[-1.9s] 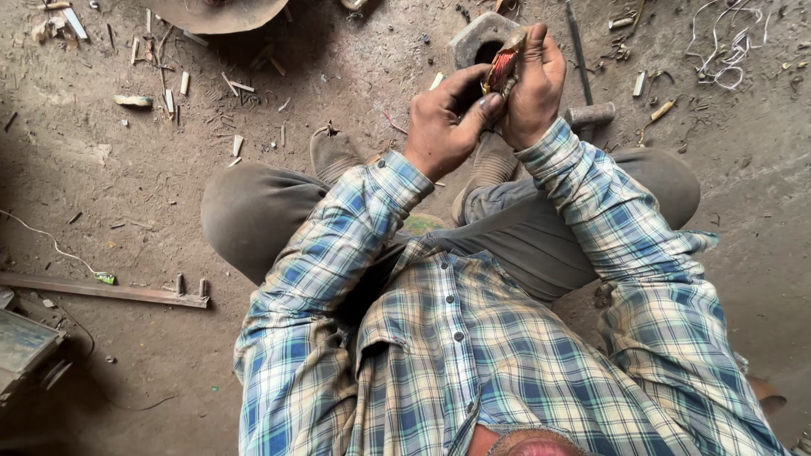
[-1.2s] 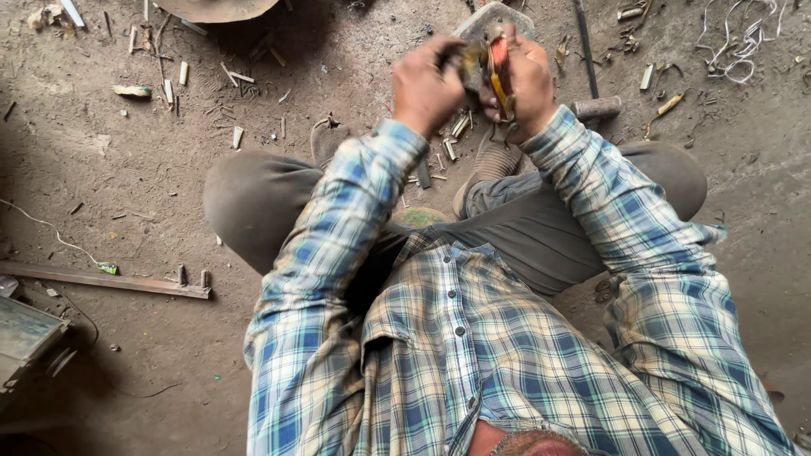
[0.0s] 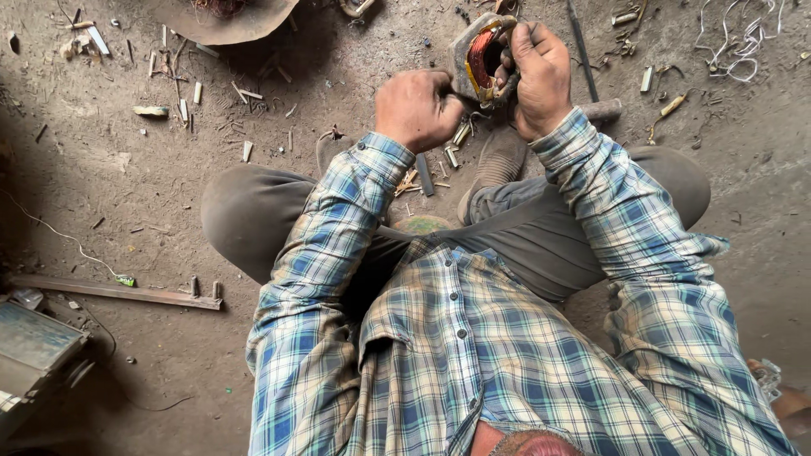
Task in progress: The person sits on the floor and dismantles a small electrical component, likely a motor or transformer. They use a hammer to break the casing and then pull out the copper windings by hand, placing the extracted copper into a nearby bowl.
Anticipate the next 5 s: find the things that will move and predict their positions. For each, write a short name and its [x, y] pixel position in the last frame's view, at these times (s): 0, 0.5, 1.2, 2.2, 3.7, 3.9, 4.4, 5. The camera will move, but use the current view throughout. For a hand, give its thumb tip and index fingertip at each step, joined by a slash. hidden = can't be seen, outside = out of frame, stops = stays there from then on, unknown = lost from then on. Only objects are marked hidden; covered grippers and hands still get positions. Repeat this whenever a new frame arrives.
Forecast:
copper winding coil with yellow insulation: [489, 61] [484, 51] [486, 57] [521, 90] [514, 93] [501, 93] [476, 117] [479, 96]
left hand: [446, 95]/[444, 90] [458, 77]/[451, 50] [472, 123]/[478, 112] [362, 35]/[355, 23] [500, 94]/[511, 93] [488, 85]/[504, 86] [468, 85]/[482, 104] [472, 77]/[481, 79]
right hand: [521, 25]/[508, 38] [502, 42]/[499, 35] [503, 50]/[502, 31] [540, 40]/[537, 61] [533, 48]/[521, 69] [522, 43]/[519, 67] [497, 68]/[499, 88] [496, 73]/[503, 63]

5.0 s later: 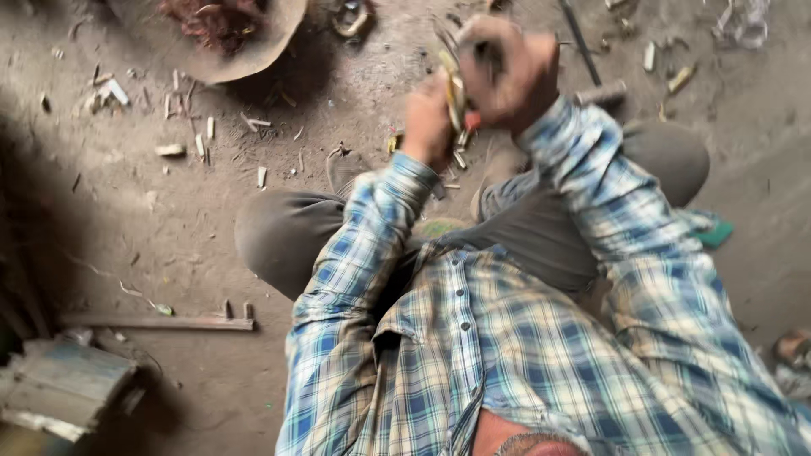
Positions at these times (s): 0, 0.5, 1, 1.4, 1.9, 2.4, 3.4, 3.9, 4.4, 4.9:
copper winding coil with yellow insulation: [459, 96] [473, 88] [453, 108] [446, 109] [451, 131] [441, 115] [440, 76] [441, 88] [429, 97] [427, 92]
left hand: [452, 80]/[462, 79] [415, 105]/[396, 62] [429, 99]/[430, 74] [428, 110]/[425, 83] [450, 124]/[428, 130] [402, 91]/[407, 105] [433, 110]/[439, 88] [431, 109]/[441, 94] [426, 109]/[433, 96] [423, 103]/[432, 88]
right hand: [464, 72]/[471, 62] [483, 43]/[482, 40] [471, 89]/[453, 82] [456, 112]/[453, 93] [462, 108]/[463, 114] [480, 108]/[462, 104] [462, 100]/[457, 83] [458, 114]/[455, 96] [449, 121]/[440, 103] [449, 107]/[439, 92]

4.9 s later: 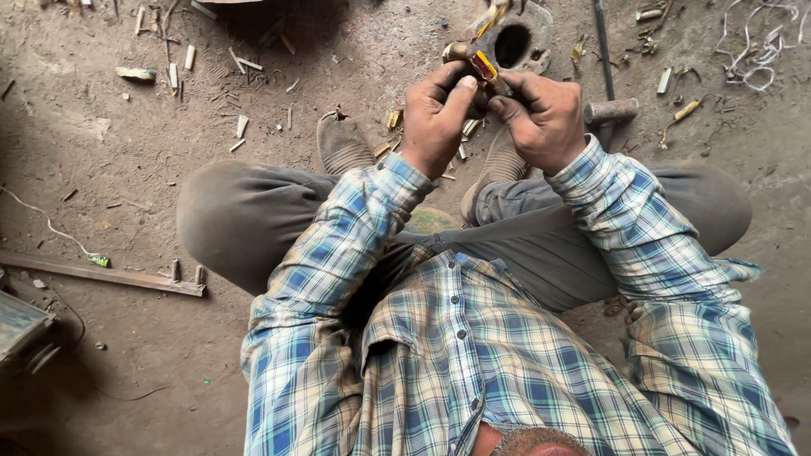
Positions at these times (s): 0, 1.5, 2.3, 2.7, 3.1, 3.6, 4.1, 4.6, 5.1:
copper winding coil with yellow insulation: [478, 71] [489, 100] [502, 110] [504, 86] [502, 91] [497, 99] stops
left hand: [470, 81]/[483, 67] [464, 60]/[466, 62] [473, 76]/[489, 100] [461, 79]/[477, 56] [464, 84]/[474, 56] [467, 93]/[474, 75] [463, 101]/[466, 75] [463, 102]/[467, 80] [436, 88]/[453, 71]
right hand: [497, 95]/[492, 75] [515, 106]/[497, 92] [517, 102]/[525, 87] [541, 64]/[531, 63] [527, 73]/[523, 70] [513, 83]/[515, 79] [491, 95]/[508, 84] [515, 80]/[519, 80] [524, 74]/[515, 71]

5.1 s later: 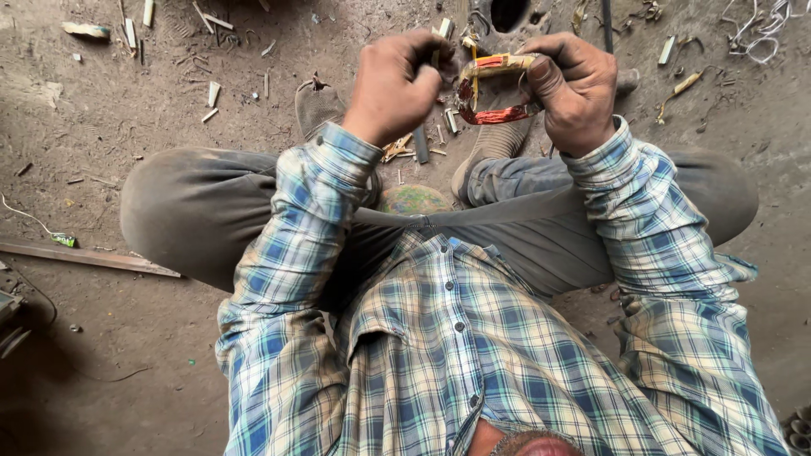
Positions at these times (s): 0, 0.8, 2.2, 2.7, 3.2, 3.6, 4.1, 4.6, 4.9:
copper winding coil with yellow insulation: [497, 87] [492, 91] [513, 78] [504, 74] [487, 92] [490, 86] [548, 75] [514, 78] [501, 86]
left hand: [432, 69]/[451, 49] [458, 90]/[470, 58] [434, 73]/[457, 47] [465, 92]/[471, 67] [456, 89]/[462, 77] [453, 94]/[461, 88] [492, 113]/[499, 61] [513, 118]/[505, 108] [508, 133]/[503, 125]
right hand: [534, 60]/[523, 53] [517, 71]/[512, 61] [567, 18]/[534, 40] [545, 48]/[533, 44] [493, 111]/[507, 79] [521, 65]/[512, 61] [599, 14]/[564, 28] [528, 47]/[487, 55] [506, 123]/[467, 62]

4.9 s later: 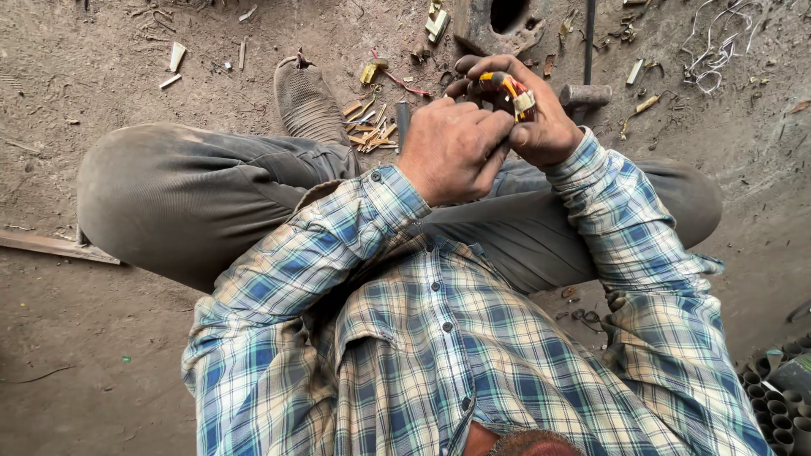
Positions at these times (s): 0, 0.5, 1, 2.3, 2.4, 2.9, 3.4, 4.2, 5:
copper winding coil with yellow insulation: [506, 95] [501, 168] [499, 229] [515, 173] [510, 175] [488, 181] [481, 181] [511, 144] [487, 130]
left hand: [505, 142]/[501, 133] [492, 204]/[475, 215] [476, 242]/[452, 260] [508, 169]/[513, 117] [500, 159]/[512, 115] [460, 182]/[488, 150] [436, 55]/[446, 39] [371, 18]/outside [493, 194]/[506, 157]
right hand: [515, 134]/[471, 65] [498, 211]/[469, 155] [501, 258]/[483, 202] [529, 142]/[456, 167] [528, 139]/[452, 166] [505, 191]/[448, 186] [498, 204]/[443, 175] [549, 111]/[467, 116] [522, 105]/[476, 98]

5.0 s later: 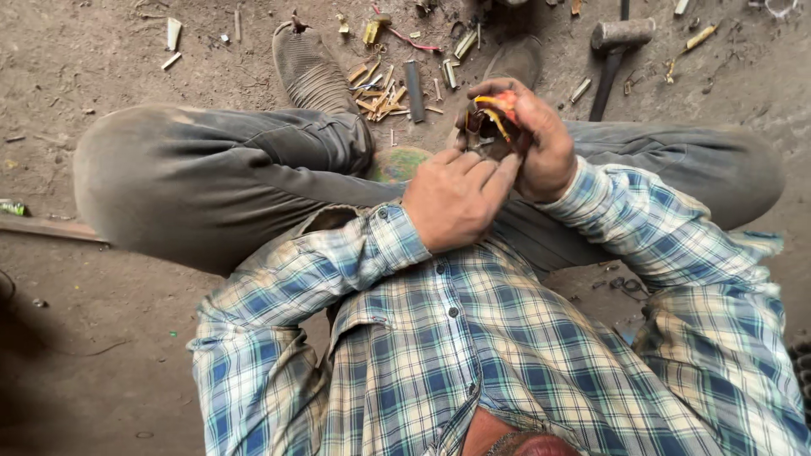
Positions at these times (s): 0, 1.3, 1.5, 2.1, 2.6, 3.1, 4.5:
copper winding coil with yellow insulation: [494, 124] [517, 37] [512, 55] [507, 82] [501, 84] [492, 77] [481, 88]
left hand: [505, 194]/[517, 152] [532, 210]/[523, 178] [510, 190]/[499, 141] [470, 70]/[472, 13] [475, 64]/[479, 0] [465, 51]/[457, 9] [444, 49]/[414, 8]
right hand: [531, 94]/[482, 88] outside/[499, 0] [558, 7]/[497, 7] [561, 12]/[484, 38] [543, 35]/[471, 48] [520, 41]/[471, 41] [521, 67]/[490, 43]

